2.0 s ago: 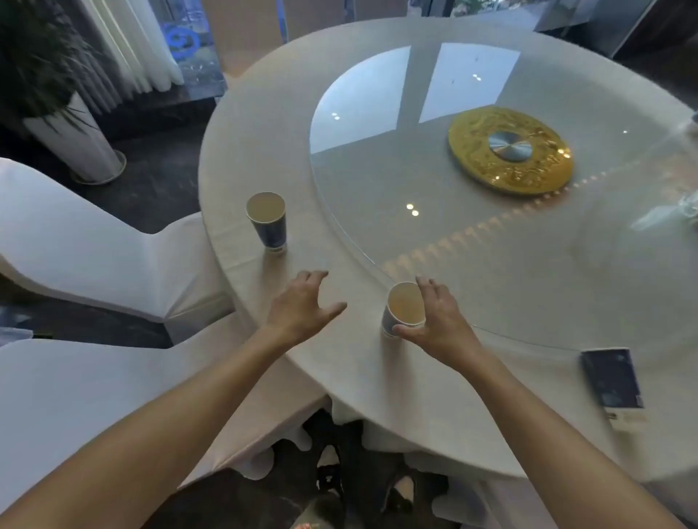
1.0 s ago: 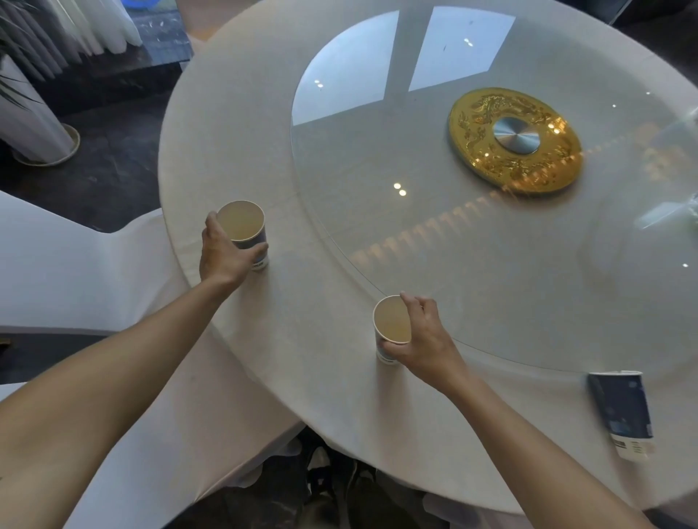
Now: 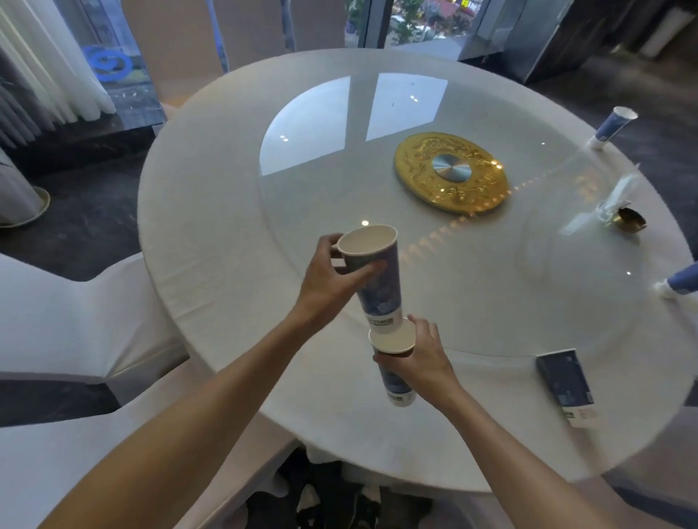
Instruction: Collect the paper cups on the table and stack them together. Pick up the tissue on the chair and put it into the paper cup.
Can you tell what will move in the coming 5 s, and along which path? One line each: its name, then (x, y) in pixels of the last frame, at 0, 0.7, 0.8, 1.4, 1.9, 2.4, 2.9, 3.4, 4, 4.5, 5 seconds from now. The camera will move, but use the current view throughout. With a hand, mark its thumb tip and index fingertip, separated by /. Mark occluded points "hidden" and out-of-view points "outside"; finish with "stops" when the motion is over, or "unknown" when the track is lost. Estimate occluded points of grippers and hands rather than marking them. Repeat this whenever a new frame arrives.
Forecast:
blue paper cup: (375, 277) (596, 426) (637, 452) (632, 466) (585, 400) (629, 417) outside hidden hidden hidden hidden
blue paper cup: (395, 366) (552, 450) (579, 473) (586, 497) (559, 439) (590, 448) outside outside outside outside outside
blue paper cup: (568, 386) (568, 386) (568, 386) (573, 379) (542, 371) (633, 381) (674, 443) (659, 510) (577, 517) (552, 523) (606, 515)
crumpled white tissue: hidden hidden hidden hidden hidden (566, 502) (566, 502) (566, 502) (566, 502) (606, 496) (662, 489)
left hand: (377, 266)/(349, 241) (560, 444)/(540, 368) (587, 481)/(578, 409) (618, 503)/(581, 449) (587, 436)/(548, 400) (622, 454)/(585, 412) outside outside outside/(614, 524) outside/(573, 521) outside/(650, 527)
right hand: (371, 360)/(401, 321) (554, 439)/(595, 388) (589, 462)/(614, 418) (623, 428)/(622, 412) (566, 394)/(591, 376) (672, 395)/(682, 386) outside outside outside/(643, 495) (571, 524)/(559, 491) (670, 494)/(664, 499)

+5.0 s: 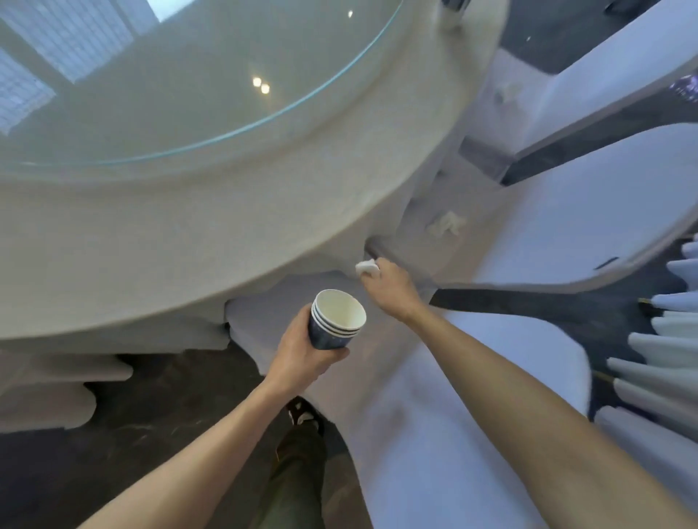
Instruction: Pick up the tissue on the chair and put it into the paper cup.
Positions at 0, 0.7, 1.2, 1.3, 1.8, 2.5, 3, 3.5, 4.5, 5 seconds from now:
blue paper cup: (327, 337) (562, 348) (547, 254) (547, 229) (525, 182) (505, 214) (460, 239) (480, 229) (609, 94) outside
blue paper cup: (339, 312) (575, 307) (559, 217) (560, 193) (525, 153) (489, 188) (446, 219) (466, 210) (601, 66) outside
crumpled white tissue: (368, 267) (572, 306) hidden hidden hidden (493, 203) (450, 232) (469, 223) hidden hidden
crumpled white tissue: (447, 225) (447, 225) (447, 225) (447, 225) (447, 225) (447, 225) (447, 225) (474, 222) (633, 42) hidden
left hand: (346, 354)/(328, 310) (608, 373)/(563, 294) (588, 270)/(538, 213) (588, 237)/(538, 185) (564, 181)/(499, 157) (522, 201)/(476, 197) (474, 227)/(433, 228) (499, 214)/(451, 217) (635, 89)/(593, 75) outside
right hand: (363, 270)/(370, 278) (597, 316)/(582, 309) (612, 231)/(589, 250) (604, 210)/(605, 232) (572, 125)/(555, 149) (502, 183)/(464, 159) (458, 224)/(427, 223) (479, 214)/(468, 214) (645, 41)/(626, 40) outside

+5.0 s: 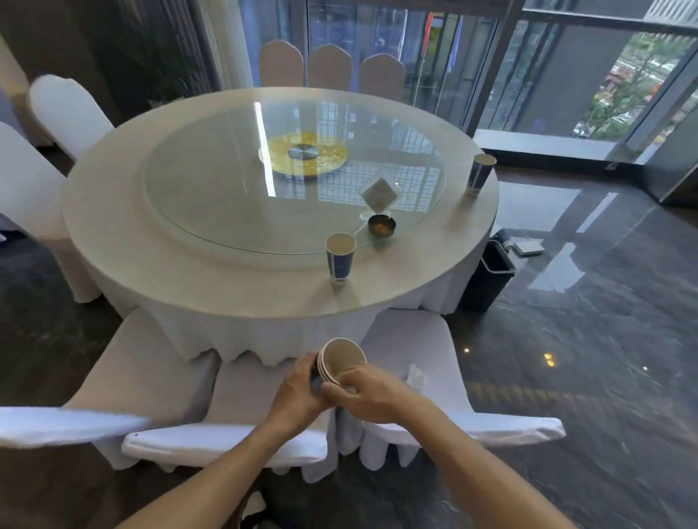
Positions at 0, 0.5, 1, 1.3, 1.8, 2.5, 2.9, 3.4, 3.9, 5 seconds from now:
blue paper cup: (321, 376) (340, 348) (347, 315) (346, 309) (341, 315) (312, 310) (320, 257) (393, 270) hidden hidden
blue paper cup: (342, 360) (359, 335) (357, 299) (353, 293) (340, 289) (310, 284) (306, 234) (384, 249) (413, 278) (390, 335)
blue paper cup: (340, 257) (340, 257) (340, 257) (340, 257) (340, 257) (338, 256) (373, 286) (409, 314) (407, 314) (384, 357)
left hand: (349, 396)/(330, 361) (368, 363)/(347, 333) (366, 324)/(346, 301) (366, 316)/(344, 300) (355, 311)/(332, 297) (323, 303)/(301, 292) (332, 252)/(310, 249) (405, 270)/(380, 261) (406, 306)/(398, 286) (393, 357)/(382, 335)
right hand: (323, 386)/(345, 406) (349, 347)/(373, 368) (364, 308)/(363, 309) (365, 302)/(363, 304) (356, 275)/(354, 278) (332, 260)/(348, 239) (365, 288)/(378, 264) (395, 305)/(409, 285) (403, 298)/(414, 284) (420, 382)/(405, 363)

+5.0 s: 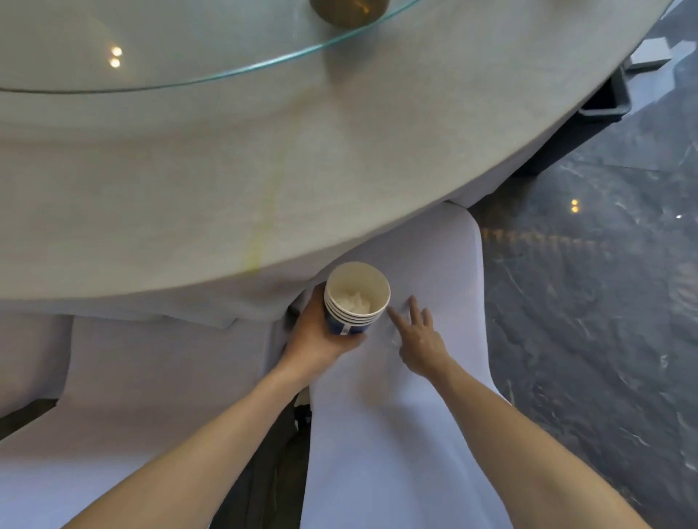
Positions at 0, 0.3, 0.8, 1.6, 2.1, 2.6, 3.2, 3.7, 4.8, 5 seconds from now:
blue paper cup: (358, 290) (364, 307) (487, 332) outside outside outside outside outside outside outside
blue paper cup: (347, 325) (352, 343) (452, 390) outside outside outside outside outside outside outside
crumpled white tissue: (354, 303) (359, 320) (477, 361) hidden hidden hidden hidden hidden hidden hidden
crumpled white tissue: (403, 339) (403, 340) (593, 289) hidden hidden hidden outside outside outside outside
left hand: (360, 338)/(342, 291) (365, 357)/(350, 307) (474, 434)/(455, 332) outside outside outside outside outside outside outside
right hand: (412, 343)/(392, 307) (414, 335)/(414, 333) (575, 295)/(594, 305) unknown

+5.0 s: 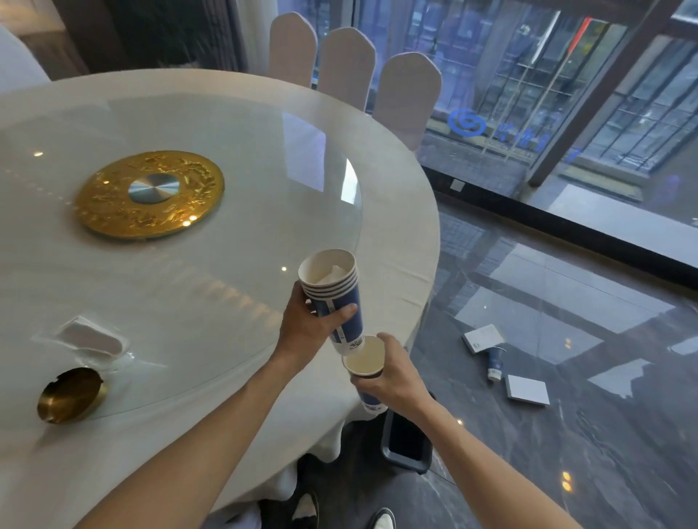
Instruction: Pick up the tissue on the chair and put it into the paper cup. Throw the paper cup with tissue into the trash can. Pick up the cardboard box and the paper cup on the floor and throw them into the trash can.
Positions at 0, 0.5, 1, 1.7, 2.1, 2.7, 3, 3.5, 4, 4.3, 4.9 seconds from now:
blue paper cup: (327, 269) (416, 317) (466, 373) (462, 410) (421, 424) (406, 437) (409, 426) hidden hidden hidden hidden
blue paper cup: (340, 312) (418, 356) hidden hidden hidden hidden hidden hidden hidden hidden hidden
blue paper cup: (368, 373) (417, 401) (454, 411) hidden hidden hidden hidden hidden hidden hidden hidden
crumpled white tissue: (333, 275) (417, 324) (468, 381) (464, 411) (422, 426) (407, 438) hidden hidden hidden hidden hidden
left hand: (353, 312)/(321, 279) (433, 370)/(408, 322) (451, 360)/(454, 360) (449, 410)/(449, 403) (413, 424)/(411, 423) (402, 442)/(405, 445) (400, 442)/(403, 437) (463, 395)/(449, 387) (593, 348)/(561, 329) (635, 319)/(605, 297) (598, 302)/(571, 283)
right hand: (350, 382)/(370, 344) (401, 392)/(430, 364) (449, 405)/(475, 375) (479, 414)/(472, 406) (434, 424)/(428, 422) (421, 441)/(417, 440) (420, 443)/(416, 446) (486, 404)/(482, 401) (607, 359)/(600, 355) (638, 325)/(639, 312) (612, 315)/(626, 307)

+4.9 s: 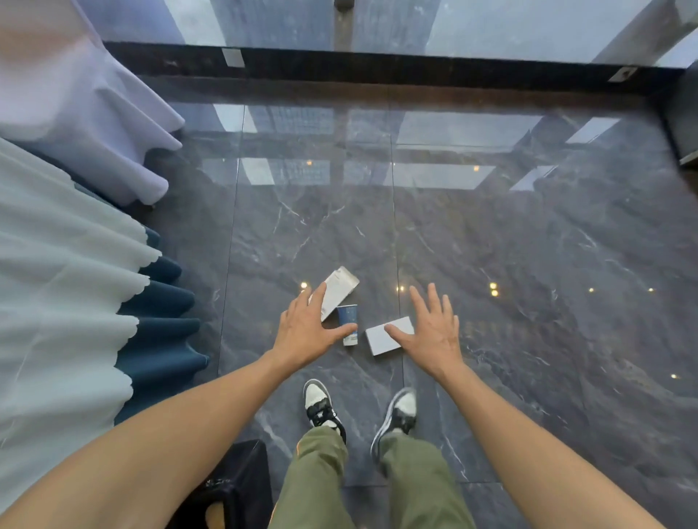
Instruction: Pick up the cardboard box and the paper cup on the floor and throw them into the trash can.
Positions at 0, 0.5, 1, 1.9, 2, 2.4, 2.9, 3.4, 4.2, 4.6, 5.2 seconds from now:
open white printed cardboard box: (336, 290) (336, 290) (334, 291) (334, 284) (337, 282) (330, 282) (319, 280) (318, 310) (245, 396) outside outside
plain white cardboard box: (388, 335) (388, 335) (388, 337) (388, 279) (378, 276) (347, 286) (336, 287) (336, 316) (267, 439) outside outside
blue paper cup: (348, 323) (348, 323) (348, 323) (348, 323) (348, 323) (348, 323) (354, 326) (367, 300) (316, 438) outside outside
left hand: (354, 323)/(323, 284) (356, 301)/(343, 289) (336, 300)/(329, 286) (338, 286)/(331, 283) (340, 282)/(334, 281) (345, 283)/(338, 282) (336, 286)/(320, 282) (337, 315)/(316, 311) (257, 436)/(230, 419) outside outside
right hand: (388, 325)/(414, 286) (374, 326)/(379, 300) (392, 342)/(385, 317) (394, 274)/(399, 283) (383, 271)/(384, 282) (357, 281)/(355, 292) (358, 312)/(359, 311) (377, 301)/(379, 302) (318, 413)/(306, 414) outside outside

